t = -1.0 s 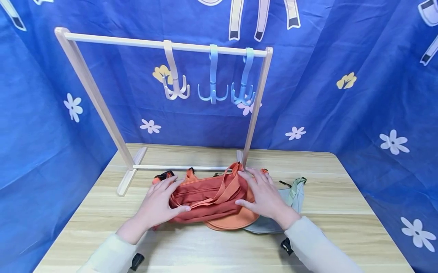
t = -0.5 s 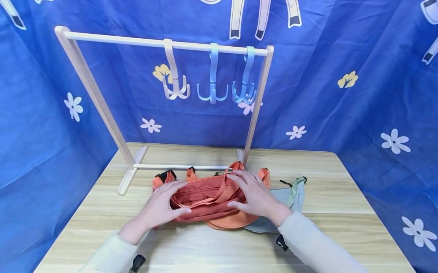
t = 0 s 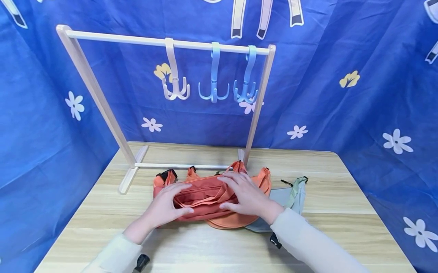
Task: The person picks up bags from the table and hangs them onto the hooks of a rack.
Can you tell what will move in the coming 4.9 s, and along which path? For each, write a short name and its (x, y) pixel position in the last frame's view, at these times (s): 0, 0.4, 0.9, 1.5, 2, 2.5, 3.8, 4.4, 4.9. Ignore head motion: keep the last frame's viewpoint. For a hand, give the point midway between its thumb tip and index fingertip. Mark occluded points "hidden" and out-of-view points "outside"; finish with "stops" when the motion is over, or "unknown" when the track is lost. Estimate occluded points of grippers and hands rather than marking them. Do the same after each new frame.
dark red waist bag with orange strap: (202, 199) (202, 199) (202, 199) (201, 200) (201, 201) (200, 204) (196, 204) (194, 207) (184, 186)
left hand: (181, 198) (182, 200) (182, 203) (180, 204) (178, 198) (175, 187) (166, 144) (159, 124) (148, 107)
right hand: (207, 192) (201, 195) (198, 197) (201, 199) (202, 193) (200, 182) (192, 146) (185, 128) (175, 113)

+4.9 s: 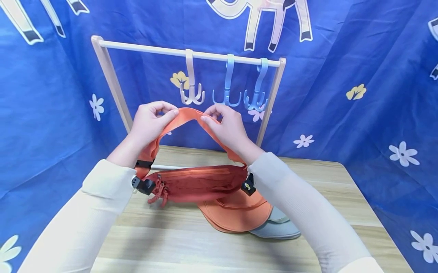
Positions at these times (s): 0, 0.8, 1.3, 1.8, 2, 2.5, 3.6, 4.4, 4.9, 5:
dark red waist bag with orange strap: (198, 184) (186, 173) (185, 167) (184, 167) (184, 167) (187, 169) (191, 170) stops
left hand: (166, 111) (159, 84) (159, 75) (160, 83) (160, 85) (160, 94) (161, 116) (183, 141) (195, 161) (198, 165)
right hand: (191, 117) (183, 94) (182, 88) (181, 97) (181, 100) (180, 107) (197, 126) (210, 147) (219, 163) (220, 167)

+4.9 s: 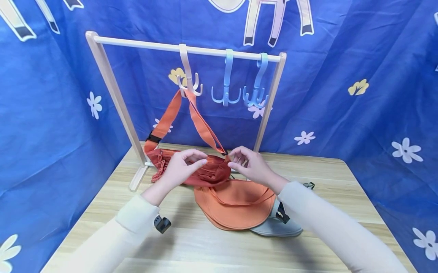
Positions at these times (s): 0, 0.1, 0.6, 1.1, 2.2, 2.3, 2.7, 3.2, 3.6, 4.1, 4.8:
orange crescent bag: (234, 205) (234, 205) (234, 205) (234, 205) (234, 205) (234, 205) (234, 205) (235, 205) (236, 205) (238, 206) (250, 210)
left hand: (194, 159) (197, 164) (212, 183) (222, 193) (226, 198) (225, 199) (223, 199) (223, 201) (226, 201) (233, 191) (244, 177)
right hand: (218, 161) (219, 165) (229, 177) (236, 184) (237, 199) (237, 199) (236, 199) (238, 200) (242, 199) (250, 189) (260, 176)

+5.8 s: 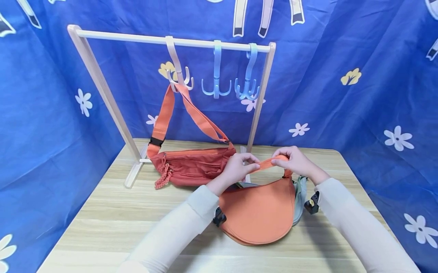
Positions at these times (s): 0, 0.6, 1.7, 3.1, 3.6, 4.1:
orange crescent bag: (257, 213) (260, 216) (251, 214) (217, 173) (213, 170) (211, 175)
left hand: (249, 166) (257, 160) (232, 136) (197, 89) (195, 79) (195, 87)
right hand: (261, 162) (270, 156) (248, 137) (214, 89) (210, 79) (208, 89)

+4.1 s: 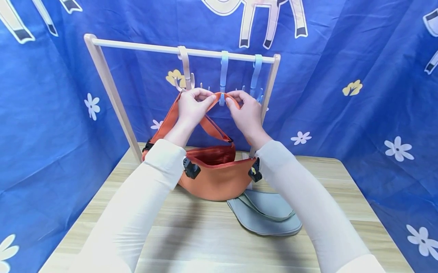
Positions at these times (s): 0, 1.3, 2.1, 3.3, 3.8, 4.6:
left hand: (202, 94) (195, 120) (212, 151) (241, 187) (254, 192) (258, 203)
right hand: (215, 96) (230, 121) (236, 147) (256, 181) (261, 188) (269, 198)

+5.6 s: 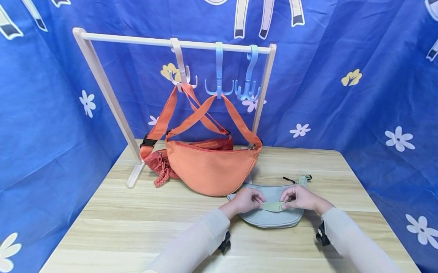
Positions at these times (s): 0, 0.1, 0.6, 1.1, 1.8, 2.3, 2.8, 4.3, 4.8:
gray-green crescent bag: (271, 206) (271, 206) (272, 207) (272, 208) (277, 212) (283, 220) (287, 227) (296, 223) (292, 215)
left hand: (252, 206) (252, 206) (257, 204) (258, 197) (267, 187) (275, 180) (277, 171) (286, 137) (285, 128)
right hand: (271, 207) (271, 207) (272, 201) (274, 191) (279, 181) (286, 175) (289, 167) (297, 131) (297, 123)

